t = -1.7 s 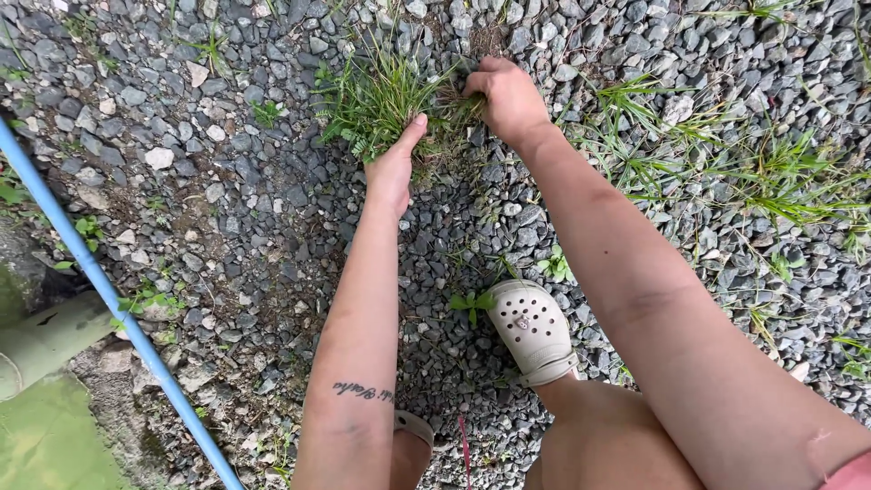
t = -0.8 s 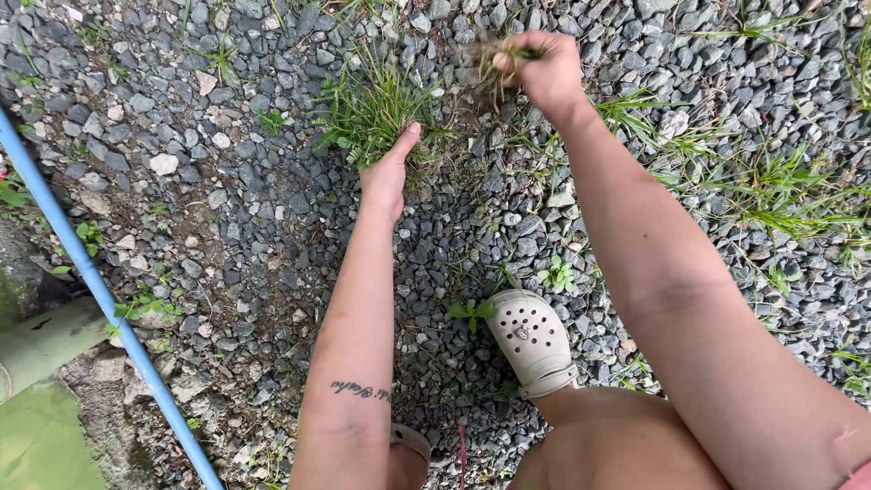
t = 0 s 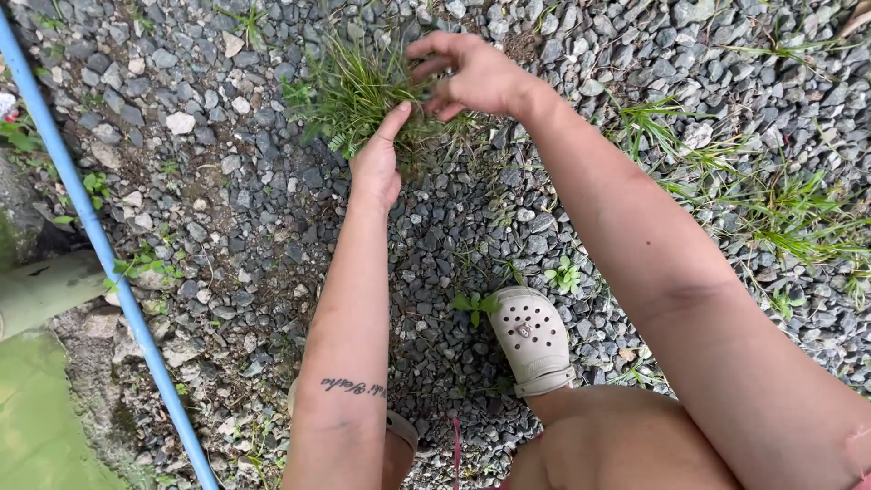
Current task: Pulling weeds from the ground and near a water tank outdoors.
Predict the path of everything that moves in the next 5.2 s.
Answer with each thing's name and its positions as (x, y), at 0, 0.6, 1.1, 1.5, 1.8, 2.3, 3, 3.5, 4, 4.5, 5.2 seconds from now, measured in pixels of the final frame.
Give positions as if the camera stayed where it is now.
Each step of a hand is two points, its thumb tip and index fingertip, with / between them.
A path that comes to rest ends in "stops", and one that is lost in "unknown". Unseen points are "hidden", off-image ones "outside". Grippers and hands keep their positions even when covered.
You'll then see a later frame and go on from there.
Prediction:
large bunch of grass and leafy weeds: (361, 95) (354, 119) (351, 122) (348, 120) (348, 122) (347, 125) (368, 108) (409, 62) outside outside (543, 38)
small thin grass tuft: (467, 125) (451, 125) (453, 123) (468, 93) (441, 114) (439, 124) (447, 116) (552, 46) outside (703, 60) hidden
left hand: (405, 107)/(406, 103) (399, 131)/(388, 137) (399, 136)/(383, 140) (393, 134)/(384, 132) (391, 137)/(376, 134) (390, 138)/(380, 138) (412, 122)/(402, 122) (456, 84)/(438, 85) outside (686, 5)/(603, 17) (596, 65)/(547, 72)
right hand: (443, 96)/(413, 63) (467, 128)/(461, 116) (475, 116)/(463, 116) (477, 85)/(467, 81) (456, 116)/(440, 106) (449, 130)/(438, 117) (456, 124)/(449, 122) (529, 69)/(531, 62) (632, 11)/outside (678, 72)/(675, 62) (615, 117)/(622, 87)

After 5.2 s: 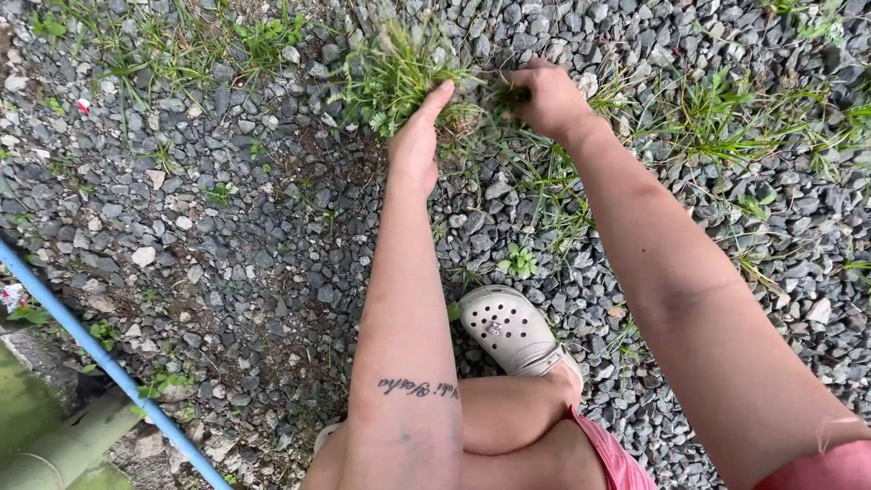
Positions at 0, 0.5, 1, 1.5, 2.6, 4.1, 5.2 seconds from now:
large bunch of grass and leafy weeds: (401, 82) (387, 82) (386, 91) (389, 104) (395, 102) (398, 98) (421, 100)
green grass tuft with muddy roots: (512, 97) (509, 99) (517, 93) (530, 89) (548, 98) (543, 86) (561, 62)
left hand: (450, 89)/(428, 102) (435, 92)/(421, 94) (433, 102)/(423, 98) (433, 113)/(426, 115) (438, 106)/(432, 106) (439, 101)/(443, 99) (450, 99)/(462, 99)
right hand: (512, 111)/(506, 83) (515, 100)/(506, 81) (522, 96)/(513, 84) (516, 95)/(520, 86) (544, 100)/(549, 92) (554, 90)/(552, 84) (541, 79)/(541, 65)

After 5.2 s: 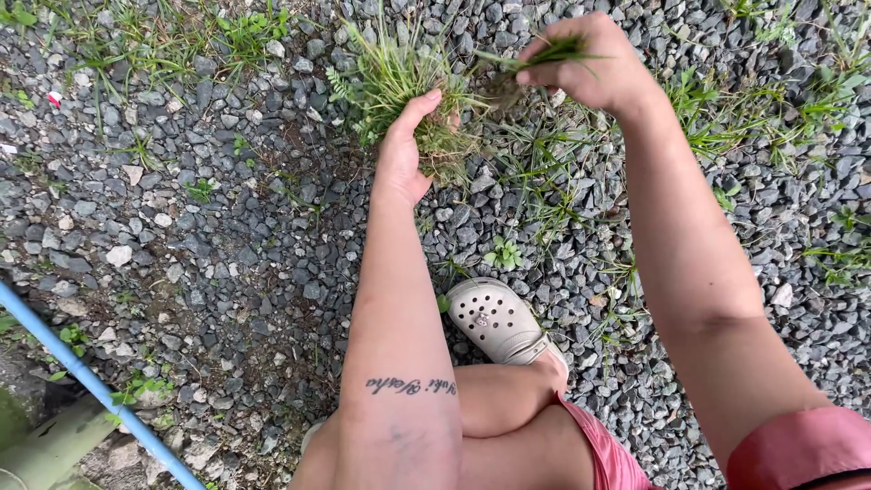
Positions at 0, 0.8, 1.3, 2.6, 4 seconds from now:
large bunch of grass and leafy weeds: (406, 95) (510, 61) (482, 61) (473, 70) (471, 68)
green grass tuft with muddy roots: (539, 60) (573, 36) hidden hidden hidden
sprig of long grass blades: hidden hidden (572, 67) (565, 100) (572, 93)
left hand: (434, 94)/(445, 95) (547, 80)/(549, 85) (517, 62)/(509, 70) (510, 70)/(501, 77) (510, 68)/(499, 77)
right hand: (521, 76)/(520, 63) (578, 56)/(572, 28) (550, 104)/(578, 69) (575, 111)/(560, 97) (565, 95)/(566, 88)

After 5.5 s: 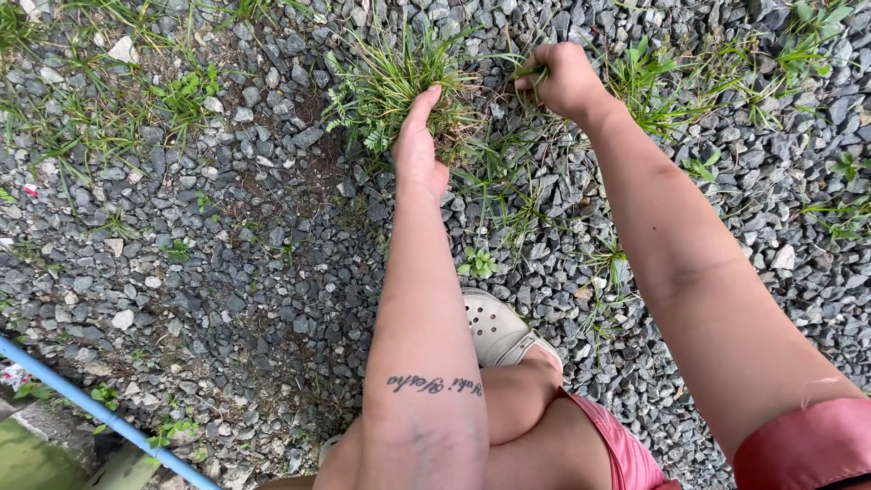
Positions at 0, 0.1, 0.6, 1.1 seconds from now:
sprig of long grass blades: (528, 76) (527, 76) (506, 90) (518, 88)
right hand: (525, 86)/(521, 79) (527, 83)/(521, 77) (496, 128)/(492, 66) (512, 88)/(503, 77)

